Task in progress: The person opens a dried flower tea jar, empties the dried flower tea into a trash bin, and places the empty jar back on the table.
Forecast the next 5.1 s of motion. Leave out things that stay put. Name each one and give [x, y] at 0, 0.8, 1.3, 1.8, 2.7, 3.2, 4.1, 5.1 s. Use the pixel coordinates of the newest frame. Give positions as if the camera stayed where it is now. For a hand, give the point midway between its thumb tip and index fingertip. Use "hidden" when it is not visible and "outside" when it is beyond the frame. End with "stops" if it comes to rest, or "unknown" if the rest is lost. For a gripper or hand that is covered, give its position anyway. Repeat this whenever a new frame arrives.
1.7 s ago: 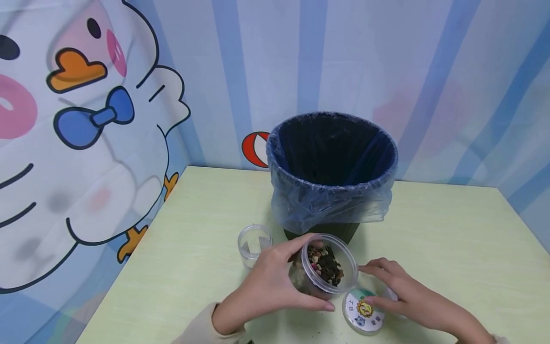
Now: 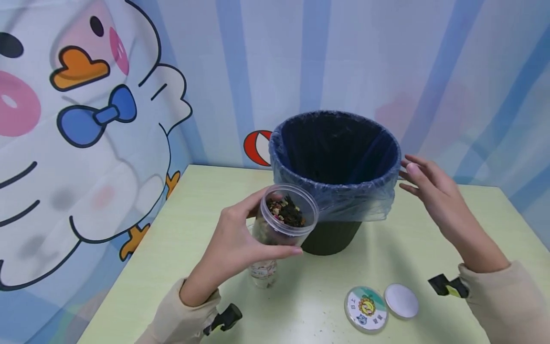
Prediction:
clear plastic tea jar: [284, 217] [271, 194] [260, 179] [258, 156] [269, 129] [276, 114] [292, 118] [297, 126]
left hand: [289, 215] [278, 195] [264, 178] [263, 160] [274, 133] [281, 118] [294, 120] [299, 124]
right hand: [395, 162] [385, 137] stops

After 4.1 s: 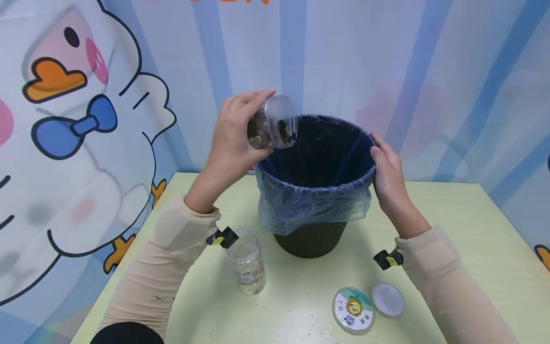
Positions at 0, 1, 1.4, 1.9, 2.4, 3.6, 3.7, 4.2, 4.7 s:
clear plastic tea jar: [272, 123] [278, 131] [281, 133] [285, 135] [287, 136] [291, 139] [291, 139] [295, 143] [299, 142]
left hand: [274, 125] [279, 129] [282, 130] [281, 129] [281, 128] [287, 128] [288, 129] [297, 134] [300, 133]

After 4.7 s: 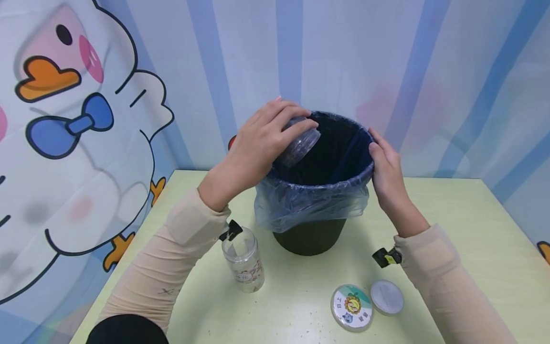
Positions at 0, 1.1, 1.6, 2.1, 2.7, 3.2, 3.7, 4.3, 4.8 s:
clear plastic tea jar: [296, 140] [295, 137] [294, 137] [293, 138] [287, 135] [286, 132] [287, 127] [286, 126] [284, 136]
left hand: [297, 131] [297, 128] [296, 128] [296, 128] [288, 124] [284, 128] [287, 131] [287, 131] [286, 140]

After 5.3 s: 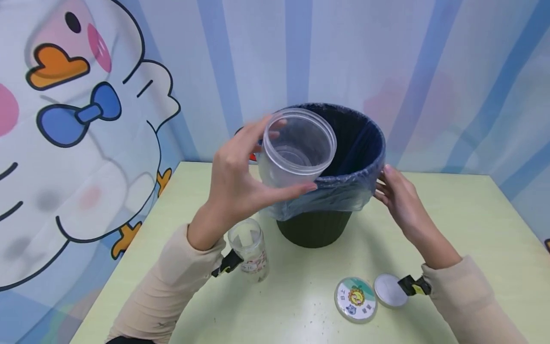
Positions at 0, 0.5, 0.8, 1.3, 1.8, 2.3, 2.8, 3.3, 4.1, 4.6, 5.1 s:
clear plastic tea jar: [295, 151] [291, 175] [290, 189] [295, 213] [299, 223] [301, 231] [303, 232] [314, 242] [325, 262] [321, 268] [315, 275]
left hand: [295, 153] [291, 177] [291, 191] [296, 212] [298, 222] [300, 227] [302, 231] [311, 239] [322, 256] [320, 261] [315, 267]
right hand: [371, 165] [373, 174] [372, 179] [370, 185] [371, 188] [369, 191] [370, 193] [369, 194] [369, 196] stops

